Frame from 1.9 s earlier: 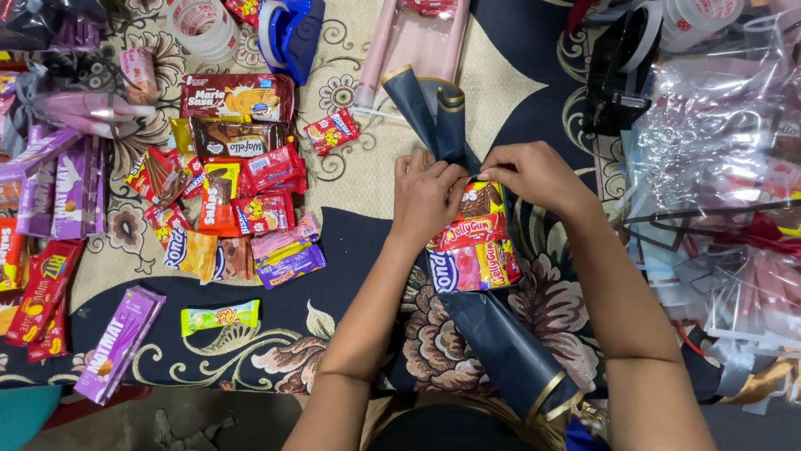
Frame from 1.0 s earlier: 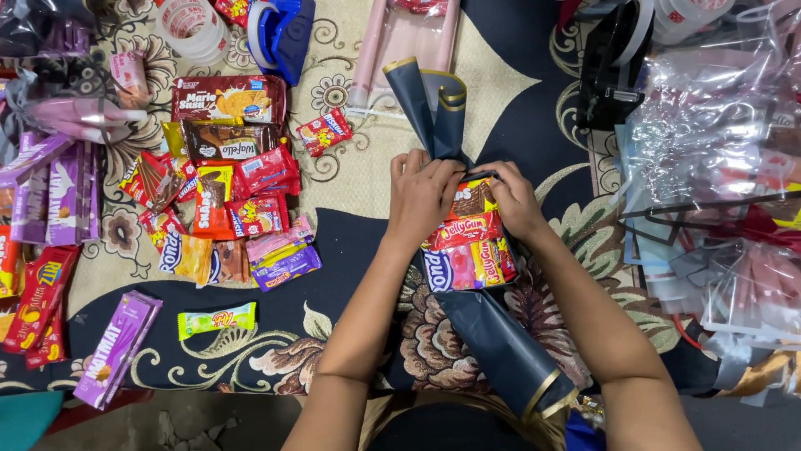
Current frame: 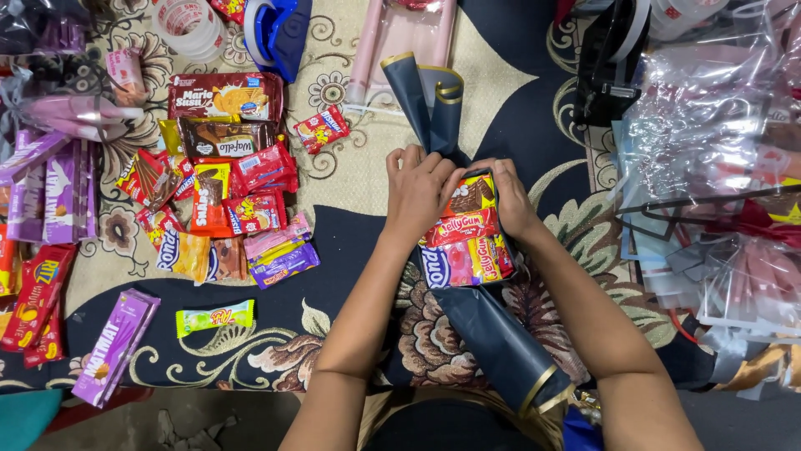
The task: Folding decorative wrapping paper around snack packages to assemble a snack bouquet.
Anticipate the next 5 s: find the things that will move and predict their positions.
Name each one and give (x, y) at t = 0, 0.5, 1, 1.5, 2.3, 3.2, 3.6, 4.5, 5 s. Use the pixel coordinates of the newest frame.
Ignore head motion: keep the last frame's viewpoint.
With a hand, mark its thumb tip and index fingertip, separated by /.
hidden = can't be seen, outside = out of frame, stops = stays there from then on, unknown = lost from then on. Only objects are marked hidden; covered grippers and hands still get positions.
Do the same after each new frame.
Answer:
left hand: (463, 169)/(449, 178) (441, 172)/(456, 160) (459, 190)/(466, 177) (461, 185)/(466, 160) (462, 187)/(464, 164) (458, 195)/(465, 147) (458, 193)/(467, 181) (460, 181)/(469, 158) (407, 201)/(418, 172)
right hand: (501, 168)/(471, 172) (500, 167)/(471, 172) (495, 164)/(470, 168) (643, 67)/(644, 72) (619, 113)/(616, 129) (485, 171)/(496, 165) (481, 193)/(480, 184) (501, 180)/(484, 183) (462, 183)/(460, 174)

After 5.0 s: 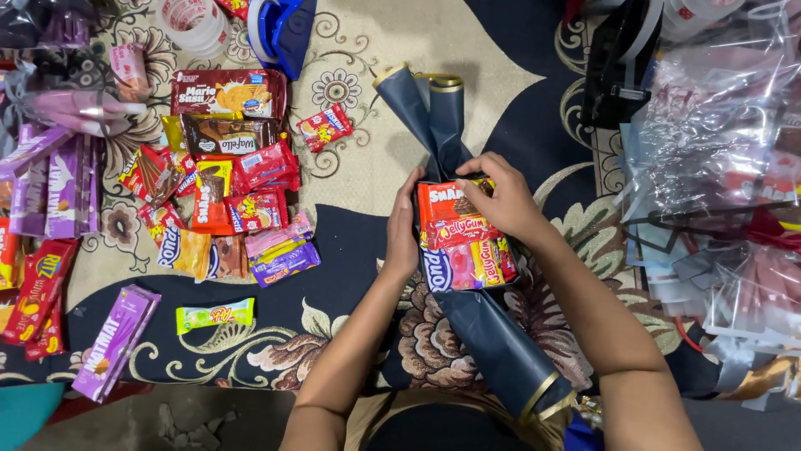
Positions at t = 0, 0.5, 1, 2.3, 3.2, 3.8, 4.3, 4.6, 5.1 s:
left hand: (408, 202)/(420, 172) (416, 171)/(442, 176) (407, 191)/(419, 152) (434, 181)/(450, 169) (446, 189)/(461, 172) (430, 165)/(459, 169) (412, 161)/(459, 171) (415, 159)/(453, 172) (419, 166)/(451, 175)
right hand: (464, 184)/(462, 175) (465, 177)/(466, 173) (461, 184)/(464, 174) (471, 175)/(457, 160) (477, 163)/(479, 144) (497, 165)/(491, 133) (482, 172)/(490, 140) (481, 171)/(490, 140) (470, 178)/(488, 154)

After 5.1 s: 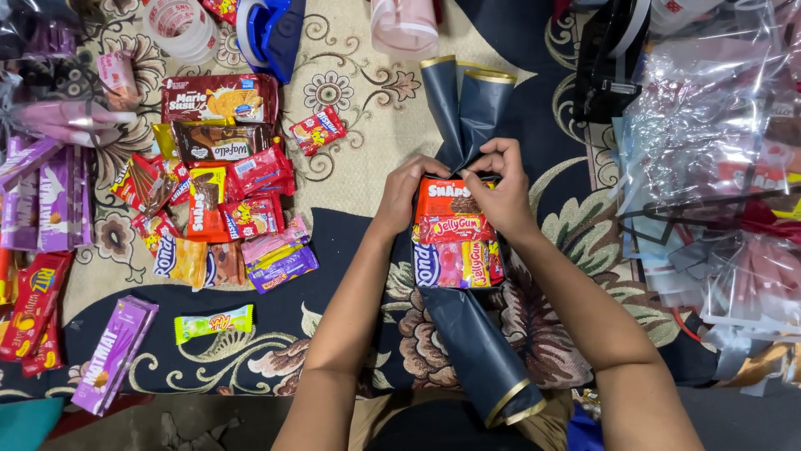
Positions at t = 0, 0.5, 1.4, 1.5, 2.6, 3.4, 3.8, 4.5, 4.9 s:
left hand: (414, 166)/(446, 174) (420, 168)/(451, 172) (442, 193)/(453, 179) stops
right hand: (466, 177)/(482, 152) (469, 170)/(479, 155) (493, 157)/(473, 150) (496, 157)/(477, 148) (642, 65)/(637, 91) (604, 123)/(610, 133) (505, 173)/(509, 138) (458, 183)/(464, 180) (481, 193)/(472, 187)

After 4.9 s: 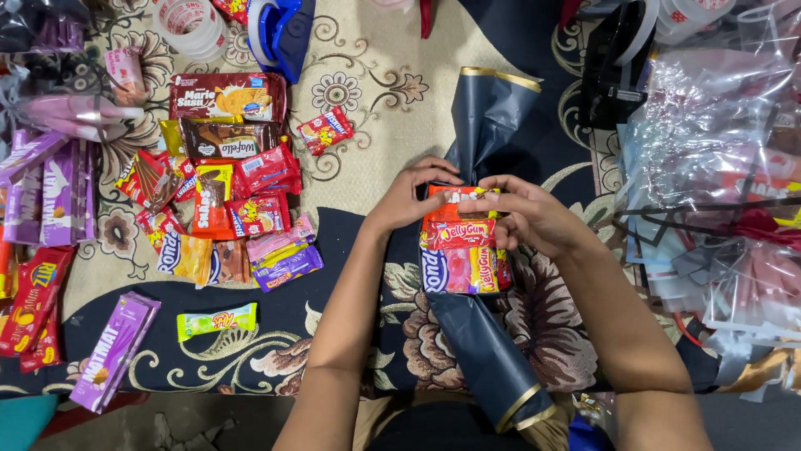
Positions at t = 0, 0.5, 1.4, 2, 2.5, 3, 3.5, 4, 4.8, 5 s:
left hand: (450, 194)/(459, 181) (449, 196)/(458, 181) (502, 154)/(456, 123) (479, 142)/(456, 119) (475, 141)/(471, 144) (463, 135)/(461, 137) (451, 141)/(465, 137) (469, 161)/(470, 147) (470, 182)/(470, 155) (467, 184)/(472, 160)
right hand: (491, 195)/(481, 190) (476, 216)/(463, 219) (484, 151)/(487, 151) (488, 168)/(499, 164) (479, 163)/(494, 143) (503, 145)/(512, 131) (470, 130)/(482, 115) (485, 88)/(520, 76) (493, 177)/(501, 184) (488, 177)/(498, 185)

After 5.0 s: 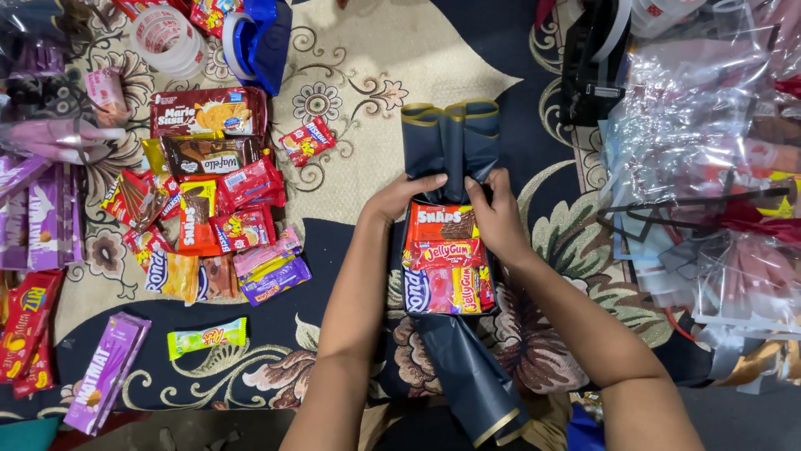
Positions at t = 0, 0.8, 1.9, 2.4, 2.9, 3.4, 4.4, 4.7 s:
left hand: (447, 188)/(452, 164) (441, 202)/(443, 168) (425, 222)/(437, 181) (430, 215)/(441, 179) (429, 217)/(437, 176) (447, 167)/(423, 126) (436, 183)/(432, 177) (426, 184)/(427, 188)
right hand: (468, 180)/(478, 188) (460, 186)/(475, 190) (457, 215)/(456, 203) (446, 217)/(454, 209) (446, 213)/(450, 208) (446, 213)/(449, 214) stops

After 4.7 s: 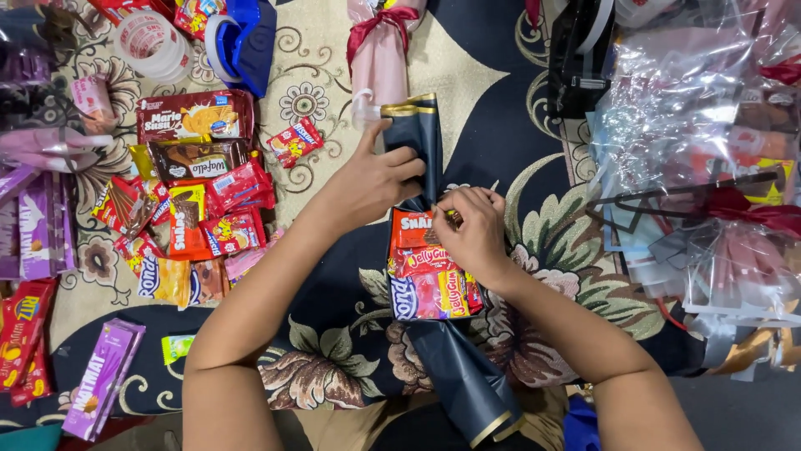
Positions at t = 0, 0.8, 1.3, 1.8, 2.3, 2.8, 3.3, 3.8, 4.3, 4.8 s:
snack bundle in navy gold-edged wrapping paper: (434, 263) (433, 263) (433, 265) (432, 264) (389, 221) (402, 241) (409, 246) (409, 244) (413, 249) (412, 254)
left hand: (412, 183)/(413, 187) (415, 176)/(418, 184) (427, 184)/(426, 185) (419, 196)/(421, 197) (322, 217)/(322, 206) (340, 267)/(339, 263) (351, 275)/(348, 272) (348, 267)/(352, 263) (352, 276)/(365, 264) (476, 226)/(472, 180)
right hand: (438, 213)/(441, 214) (439, 213)/(441, 214) (446, 211)/(436, 207) (453, 205)/(441, 202) (490, 249)/(489, 229) (491, 223)/(489, 232) (487, 238)/(488, 227) (503, 219)/(498, 213) (501, 226)/(501, 217) (537, 239)/(543, 238)

